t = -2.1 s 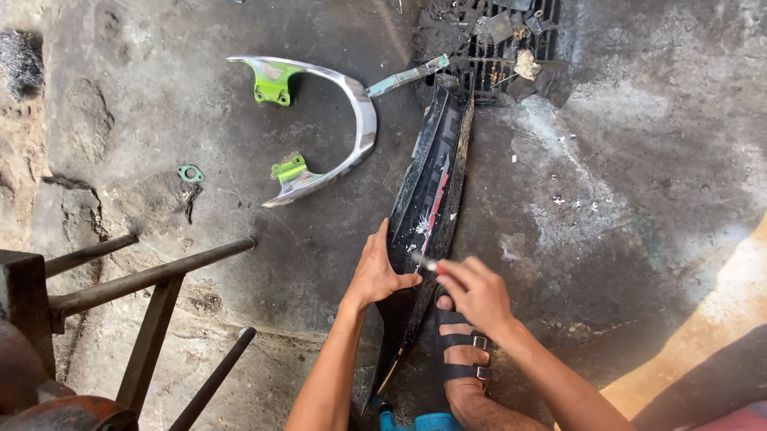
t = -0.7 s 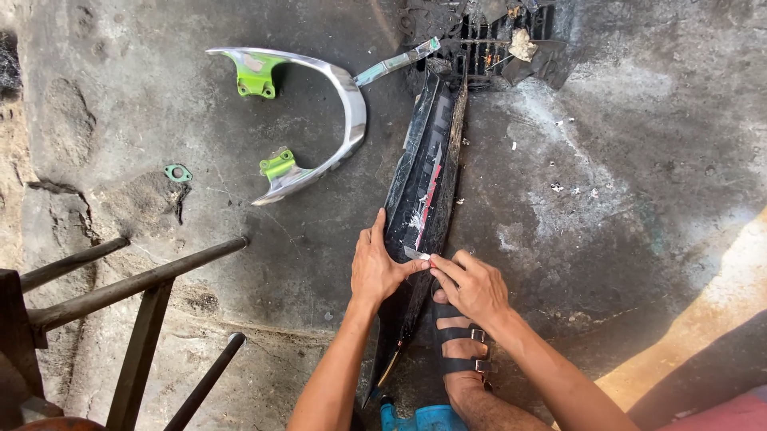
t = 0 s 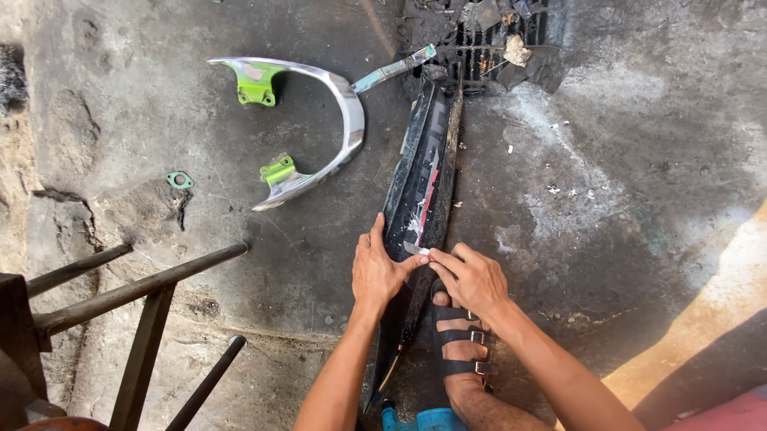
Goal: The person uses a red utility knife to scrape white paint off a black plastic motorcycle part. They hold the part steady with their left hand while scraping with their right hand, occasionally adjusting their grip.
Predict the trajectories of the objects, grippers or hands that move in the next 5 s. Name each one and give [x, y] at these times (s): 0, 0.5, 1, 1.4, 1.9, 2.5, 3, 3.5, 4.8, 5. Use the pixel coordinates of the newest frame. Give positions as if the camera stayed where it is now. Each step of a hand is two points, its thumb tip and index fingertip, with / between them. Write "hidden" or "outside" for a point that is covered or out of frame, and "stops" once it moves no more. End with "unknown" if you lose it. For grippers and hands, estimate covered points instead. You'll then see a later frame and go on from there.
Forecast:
red utility knife: [436, 256] [435, 264] [438, 257] [436, 267] [438, 259] [467, 221] [441, 277] [429, 278] stops
left hand: [427, 265]/[379, 218] [428, 269]/[380, 216] [430, 264]/[380, 217] [431, 270]/[379, 216] [431, 266]/[377, 216] [425, 279]/[378, 219] [405, 280]/[375, 216] [422, 288]/[383, 213] [425, 277]/[376, 217] [425, 284]/[377, 219]
right hand: [436, 267]/[431, 257] [436, 273]/[431, 262] [437, 267]/[434, 258] [438, 273]/[433, 262] [436, 269]/[434, 257] [464, 231]/[464, 221] [439, 287]/[437, 269] [431, 287]/[427, 274] [429, 281]/[425, 269] [431, 286]/[425, 275]

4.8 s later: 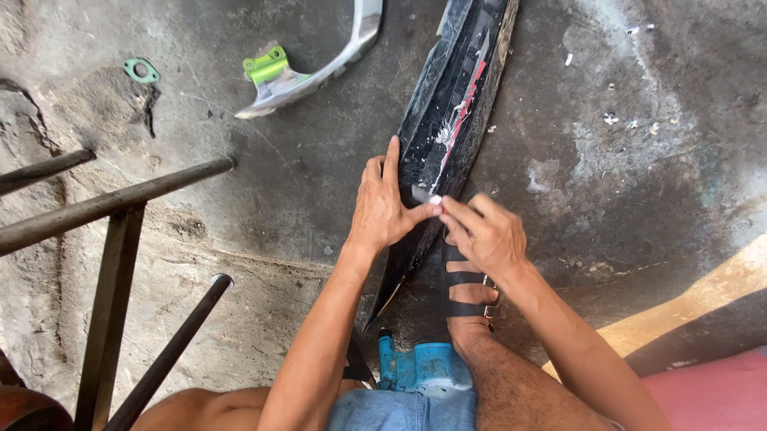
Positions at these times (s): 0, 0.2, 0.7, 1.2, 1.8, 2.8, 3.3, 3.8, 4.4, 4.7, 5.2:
red utility knife: [447, 206] [445, 212] [447, 207] [447, 209] [449, 207] [443, 216] [443, 207] [449, 194] [441, 210] [444, 189] [448, 207]

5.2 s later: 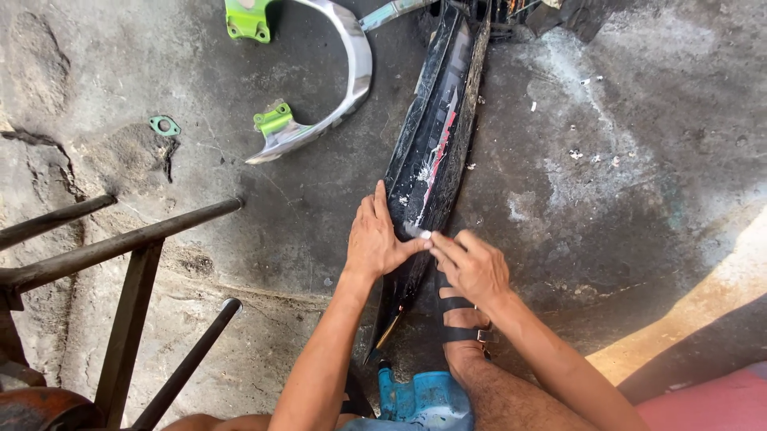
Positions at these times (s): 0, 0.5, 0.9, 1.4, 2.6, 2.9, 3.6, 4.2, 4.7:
red utility knife: [437, 239] [437, 248] [439, 242] [434, 256] [437, 254] [439, 239] [439, 249] [440, 235] [448, 222]
right hand: [436, 252]/[433, 240] [436, 256]/[432, 245] [435, 253]/[434, 240] [434, 262]/[430, 250] [438, 261]/[435, 249] [438, 251]/[436, 239] [437, 259]/[434, 249] [439, 247]/[436, 235] [445, 234]/[445, 220]

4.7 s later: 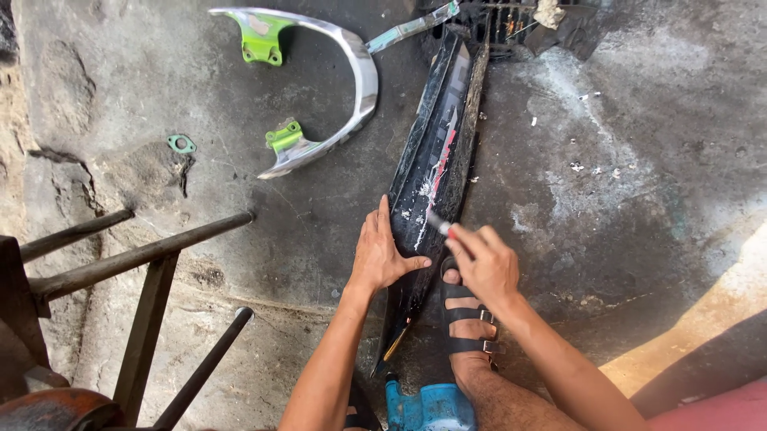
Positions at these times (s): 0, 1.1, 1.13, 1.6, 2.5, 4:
black plastic motorcycle panel: [428, 195] [430, 195] [429, 196] [415, 126] [421, 219] [421, 242]
red utility knife: [453, 235] [523, 168] [519, 176] [513, 209] [534, 259] [480, 295]
left hand: [431, 266]/[382, 196] [415, 216]/[394, 214] [412, 213]/[393, 217] [441, 206]/[381, 174] [377, 216]/[362, 210] [421, 248]/[387, 238]
right hand: [449, 246]/[449, 233] [520, 174]/[531, 154] [511, 181]/[522, 160] [489, 218]/[488, 194] [501, 284]/[497, 240] [477, 302]/[476, 289]

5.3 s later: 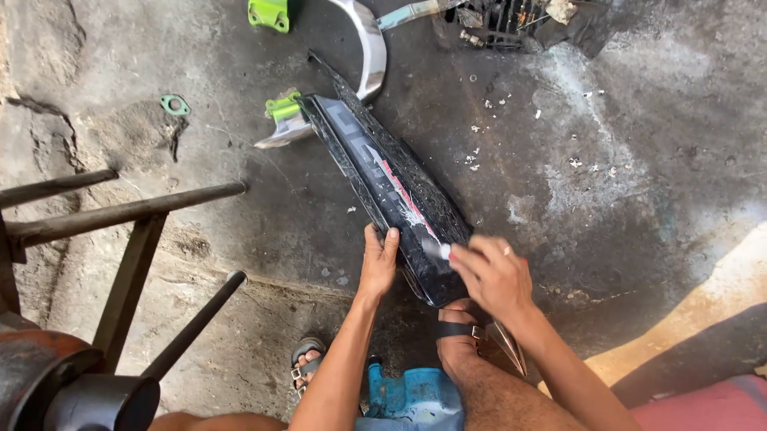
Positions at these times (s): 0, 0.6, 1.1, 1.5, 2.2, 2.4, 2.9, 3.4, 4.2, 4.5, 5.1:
black plastic motorcycle panel: [413, 218] [416, 213] [424, 215] [406, 142] [401, 222] [402, 226] [404, 224] [402, 225] [398, 226] [399, 222] [456, 213]
red utility knife: [457, 255] [455, 251] [460, 186] [550, 184] [491, 265] [476, 276] [460, 276] [466, 278] [480, 275] [484, 274] [504, 296]
left hand: [395, 225]/[390, 223] [396, 225]/[393, 220] [392, 223]/[395, 217] [349, 150]/[355, 150] [382, 251]/[378, 247] [363, 255]/[356, 251] [438, 265]/[434, 267] [361, 206]/[367, 215] [352, 198]/[340, 197] [384, 254]/[372, 244] [439, 240]/[416, 214]
right hand: [458, 260]/[455, 250] [453, 254]/[449, 245] [458, 198]/[458, 187] [539, 191]/[542, 173] [481, 271]/[484, 248] [466, 282]/[466, 261] [456, 290]/[460, 268] [462, 292]/[465, 269] [474, 287]/[479, 265] [476, 284]/[481, 262] [497, 306]/[503, 284]

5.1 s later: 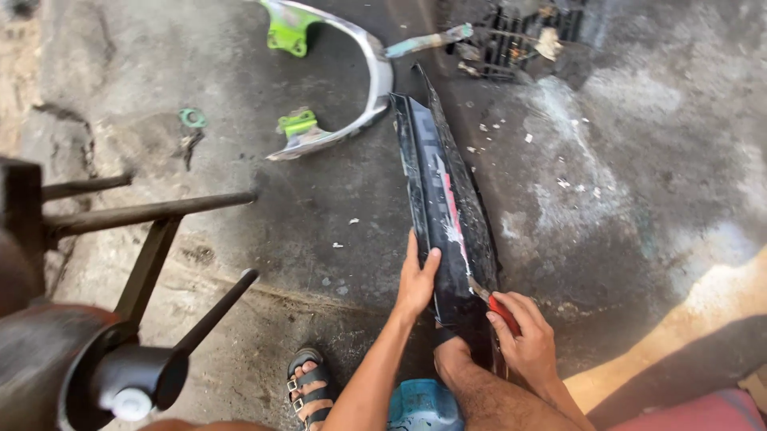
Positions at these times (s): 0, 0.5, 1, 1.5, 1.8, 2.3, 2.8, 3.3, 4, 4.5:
black plastic motorcycle panel: [452, 230] [457, 235] [454, 237] [455, 237] [451, 237] [449, 242] [449, 242] [449, 242] [447, 241] [480, 207]
red utility knife: [499, 309] [497, 311] [491, 320] [491, 309] [474, 270] [473, 263] [474, 262] [471, 244] [471, 245] [535, 245]
left hand: [436, 255]/[413, 231] [479, 311]/[416, 234] [476, 311]/[418, 237] [475, 303]/[414, 238] [457, 266]/[404, 223] [464, 267]/[403, 218] [464, 267]/[404, 220] [459, 247]/[404, 222] [458, 248]/[402, 223] [495, 225]/[425, 181]
right hand: [491, 318]/[497, 297] [495, 323]/[498, 305] [487, 328]/[493, 312] [483, 320]/[490, 297] [481, 285]/[475, 266] [475, 273]/[470, 264] [477, 272]/[470, 262] [474, 253]/[467, 244] [472, 252]/[465, 244] [529, 250]/[535, 237]

